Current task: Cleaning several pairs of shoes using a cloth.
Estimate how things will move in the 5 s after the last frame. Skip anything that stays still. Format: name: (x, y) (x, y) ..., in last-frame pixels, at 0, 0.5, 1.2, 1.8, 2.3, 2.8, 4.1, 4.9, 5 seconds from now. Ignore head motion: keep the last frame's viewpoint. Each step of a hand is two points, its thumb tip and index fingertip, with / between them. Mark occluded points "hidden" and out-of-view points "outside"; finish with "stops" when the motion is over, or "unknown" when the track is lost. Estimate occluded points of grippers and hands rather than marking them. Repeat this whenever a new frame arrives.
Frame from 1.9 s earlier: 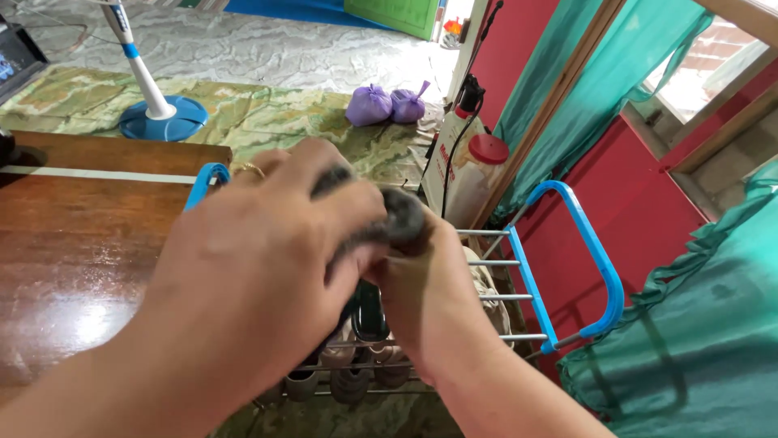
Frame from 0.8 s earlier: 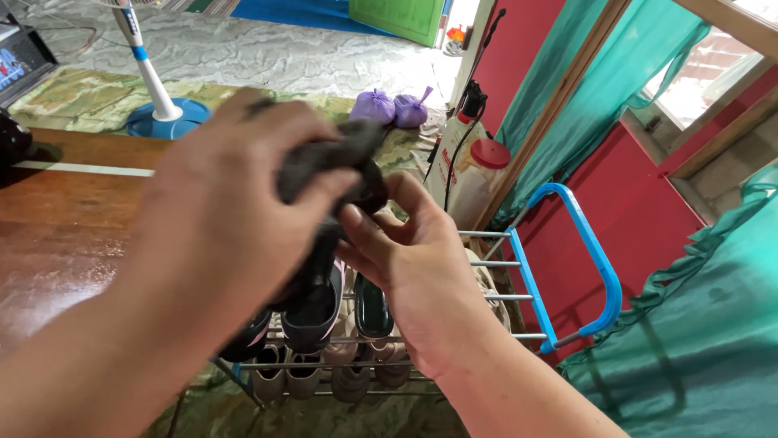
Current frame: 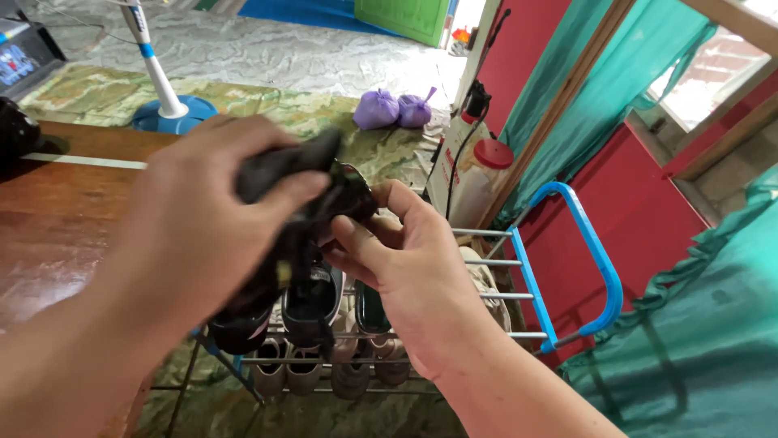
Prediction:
dark grey cloth with yellow marks: (277, 176) (293, 191) (264, 218) (337, 230) (292, 212) (315, 195) (360, 197) (361, 196) (423, 235)
glossy dark shoe with gold buckle: (340, 201) (344, 212) (331, 224) (374, 247) (368, 224) (379, 223) (372, 258) (376, 253) (390, 178)
left hand: (320, 191)/(301, 161) (321, 208)/(308, 178) (304, 160)/(299, 161) (357, 227)/(340, 189) (330, 215)/(311, 182) (357, 209)/(347, 166) (362, 215)/(351, 185) (372, 210)/(363, 186) (400, 258)/(398, 224)
right hand: (339, 222)/(339, 205) (396, 175)/(352, 197) (346, 179)/(328, 211) (404, 162)/(375, 207) (391, 167)/(370, 183) (432, 208)/(382, 192) (378, 226)/(360, 210) (383, 223)/(354, 217) (393, 221)/(363, 209)

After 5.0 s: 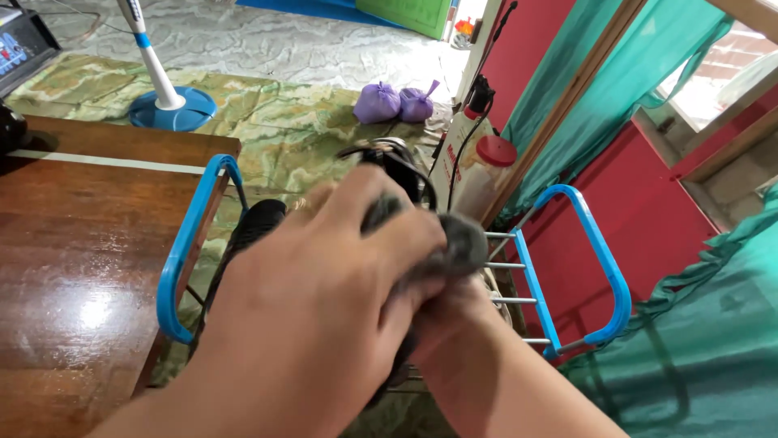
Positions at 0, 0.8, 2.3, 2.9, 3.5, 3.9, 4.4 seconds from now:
dark grey cloth with yellow marks: (438, 249) (326, 260) (324, 234) (279, 215) (217, 163) (223, 125) (235, 198)
glossy dark shoe with gold buckle: (399, 183) (390, 199) (386, 209) (360, 191) (307, 250) (312, 243) (317, 228)
left hand: (412, 273)/(411, 236) (337, 175)/(326, 179) (353, 163)/(343, 173) (309, 161)/(302, 137) (254, 137)/(224, 109) (250, 133)/(234, 105) (254, 195)/(242, 161)
right hand: (402, 228)/(370, 214) (407, 237)/(401, 219) (413, 185)/(361, 186) (354, 231)/(376, 182) (329, 282)/(341, 216) (343, 260)/(347, 205) (366, 229)/(357, 192)

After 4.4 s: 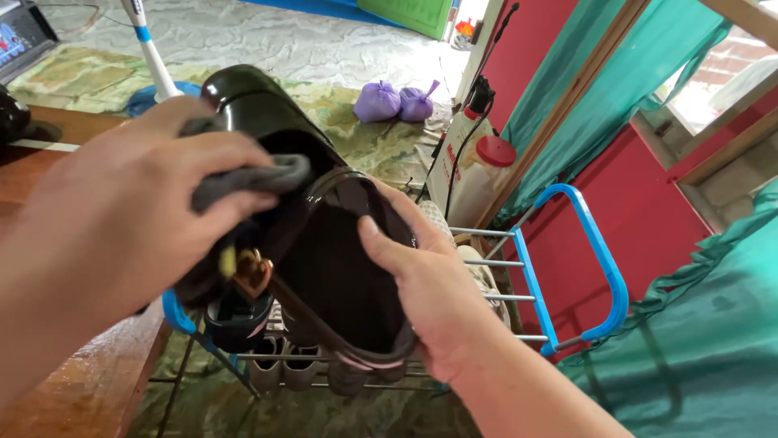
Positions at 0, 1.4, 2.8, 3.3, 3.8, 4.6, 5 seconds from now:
dark grey cloth with yellow marks: (233, 189) (179, 216) (204, 270) (170, 214) (291, 215) (152, 146) (141, 154)
glossy dark shoe with gold buckle: (314, 219) (344, 249) (343, 269) (316, 275) (367, 246) (279, 263) (276, 250)
left hand: (251, 187)/(241, 153) (228, 181)/(252, 152) (270, 205)/(276, 181) (230, 176)/(230, 152) (323, 180)/(312, 166) (182, 73)/(176, 81) (169, 86)/(203, 113)
right hand: (361, 220)/(353, 185) (390, 228)/(338, 241) (394, 224)/(326, 250) (362, 232)/(301, 247) (399, 210)/(345, 210) (314, 257)/(273, 247) (305, 255)/(278, 225)

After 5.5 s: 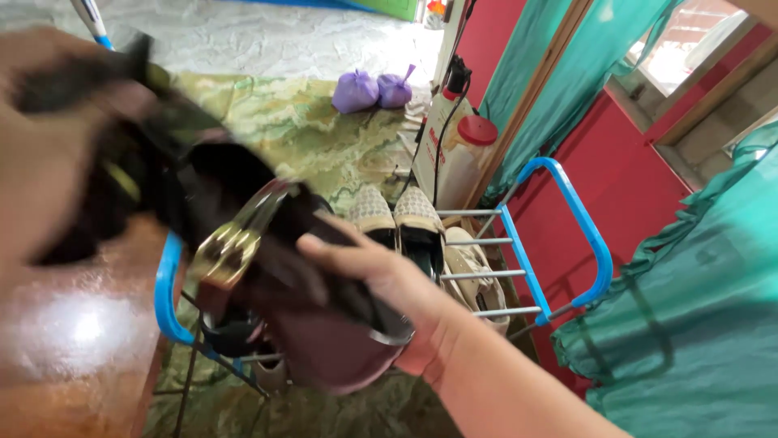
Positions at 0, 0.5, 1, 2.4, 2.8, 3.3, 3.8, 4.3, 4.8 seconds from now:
dark grey cloth with yellow marks: (103, 152) (51, 148) (124, 199) (37, 168) (46, 185) (60, 221) (64, 263) (85, 163) (163, 217)
glossy dark shoe with gold buckle: (267, 243) (216, 260) (250, 257) (192, 245) (187, 252) (196, 266) (208, 287) (227, 281) (230, 282)
left hand: (156, 108)/(159, 90) (138, 106)/(143, 83) (154, 108)/(142, 82) (114, 103)/(119, 96) (116, 112)/(107, 114) (129, 129)/(124, 139) (219, 201)/(180, 207) (127, 157)/(90, 147) (188, 228)/(164, 187)
right hand: (307, 241)/(277, 219) (268, 274)/(269, 231) (287, 261)/(293, 217) (276, 265)/(262, 212) (280, 289)/(254, 219) (294, 296)/(260, 220) (284, 291)/(250, 233) (318, 270)/(298, 234) (280, 270)/(261, 262)

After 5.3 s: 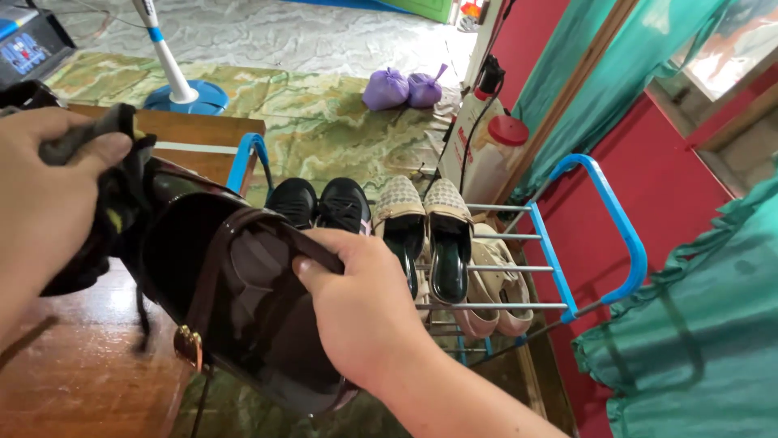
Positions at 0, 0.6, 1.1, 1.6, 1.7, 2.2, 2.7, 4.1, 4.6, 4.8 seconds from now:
dark grey cloth with yellow marks: (109, 201) (205, 264) (170, 241) (128, 220) (152, 164) (158, 159) (165, 194) (163, 132) (138, 115) (227, 161)
glossy dark shoe with gold buckle: (237, 280) (260, 282) (255, 271) (258, 258) (254, 263) (252, 258) (283, 246) (287, 211) (312, 210) (342, 226)
left hand: (138, 138)/(129, 142) (250, 194)/(226, 190) (236, 174)/(194, 168) (160, 150)/(145, 182) (179, 150)/(144, 157) (192, 142)/(157, 137) (175, 142)/(145, 158) (141, 40)/(148, 46) (164, 37)/(172, 58) (260, 144)/(267, 115)
right hand: (298, 264)/(284, 252) (317, 278)/(289, 242) (325, 274)/(288, 228) (335, 249)/(316, 222) (325, 255)/(302, 225) (337, 253)/(305, 212) (349, 244)/(344, 218) (328, 233)/(307, 226) (344, 223)/(291, 239) (359, 221)/(302, 228)

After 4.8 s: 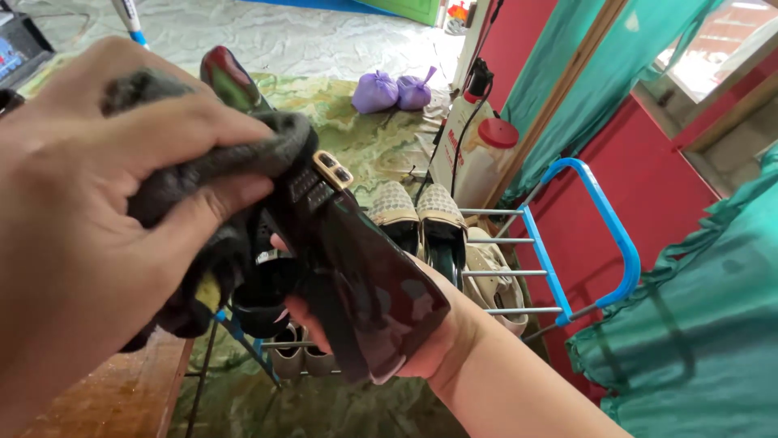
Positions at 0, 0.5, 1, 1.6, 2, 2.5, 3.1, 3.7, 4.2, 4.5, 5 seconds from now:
dark grey cloth with yellow marks: (207, 176) (188, 209) (89, 172) (166, 141) (153, 110) (113, 193) (82, 136) (209, 223) (92, 209) (225, 284) (159, 245)
glossy dark shoe with gold buckle: (328, 237) (315, 246) (255, 252) (279, 215) (266, 206) (256, 222) (217, 232) (267, 265) (260, 271) (283, 195) (269, 209)
left hand: (240, 159)/(247, 129) (235, 183)/(233, 139) (155, 112)/(149, 93) (174, 90)/(142, 76) (202, 115)/(144, 70) (177, 156)/(115, 104) (135, 92)/(101, 67) (264, 156)/(257, 150) (152, 144)/(152, 159) (214, 205)/(225, 214) (143, 156)/(163, 177)
right hand: (345, 232)/(288, 240) (343, 271)/(299, 271) (312, 270)/(298, 257) (332, 234)/(319, 218) (328, 228)/(314, 205) (319, 223)/(299, 206) (288, 236)/(268, 225) (321, 257)/(288, 217) (342, 242)/(327, 220) (352, 202)/(342, 191) (338, 225)/(324, 211)

